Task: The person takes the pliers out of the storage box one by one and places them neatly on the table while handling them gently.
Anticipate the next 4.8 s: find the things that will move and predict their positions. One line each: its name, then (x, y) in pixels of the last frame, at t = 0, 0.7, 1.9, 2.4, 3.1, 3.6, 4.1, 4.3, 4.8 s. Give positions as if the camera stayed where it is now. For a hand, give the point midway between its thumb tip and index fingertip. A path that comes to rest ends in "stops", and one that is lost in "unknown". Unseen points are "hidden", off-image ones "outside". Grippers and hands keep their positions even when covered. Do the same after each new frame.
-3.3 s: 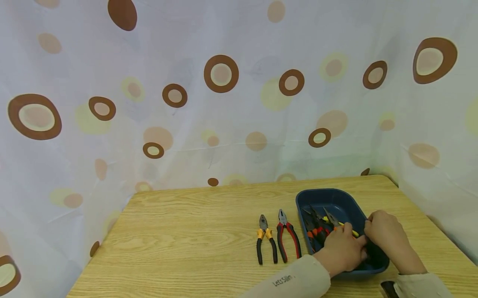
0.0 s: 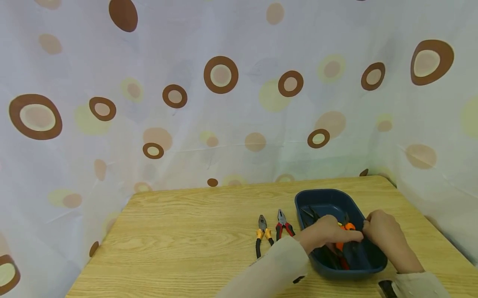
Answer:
orange and black needle-nose pliers: (347, 231) (337, 220) (282, 214) (260, 220) (247, 225) (244, 230) (244, 233) stops
left hand: (352, 232) (341, 231) (286, 216) (265, 219) (252, 224) (251, 232) (252, 241) stops

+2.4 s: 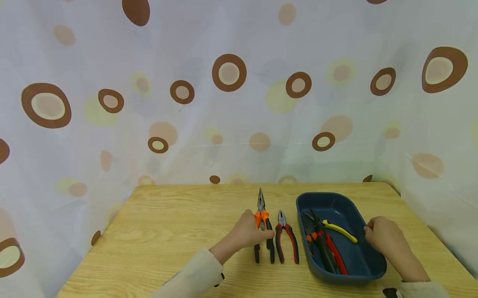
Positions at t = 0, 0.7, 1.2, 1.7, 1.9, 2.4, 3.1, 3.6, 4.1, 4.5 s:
orange and black needle-nose pliers: (262, 220) (248, 224) (245, 229) (245, 232) stops
left hand: (267, 219) (253, 223) (252, 231) (253, 241) (253, 241) (254, 241) (254, 242) (252, 235) (251, 235) (249, 232)

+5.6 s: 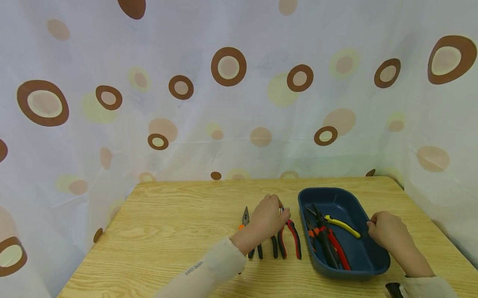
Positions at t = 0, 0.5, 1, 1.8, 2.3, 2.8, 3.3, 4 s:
left hand: (288, 208) (319, 215) (337, 228) (341, 246) (347, 243) (344, 246) (348, 246) (351, 244)

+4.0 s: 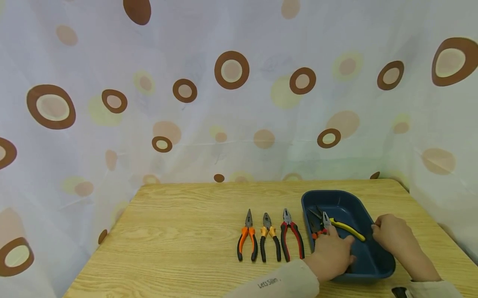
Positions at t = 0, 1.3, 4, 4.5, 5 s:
red and black combination pliers: (330, 236) (329, 234) (280, 222) (261, 222) (245, 223)
left hand: (355, 247) (343, 238) (287, 217) (269, 218) (253, 219)

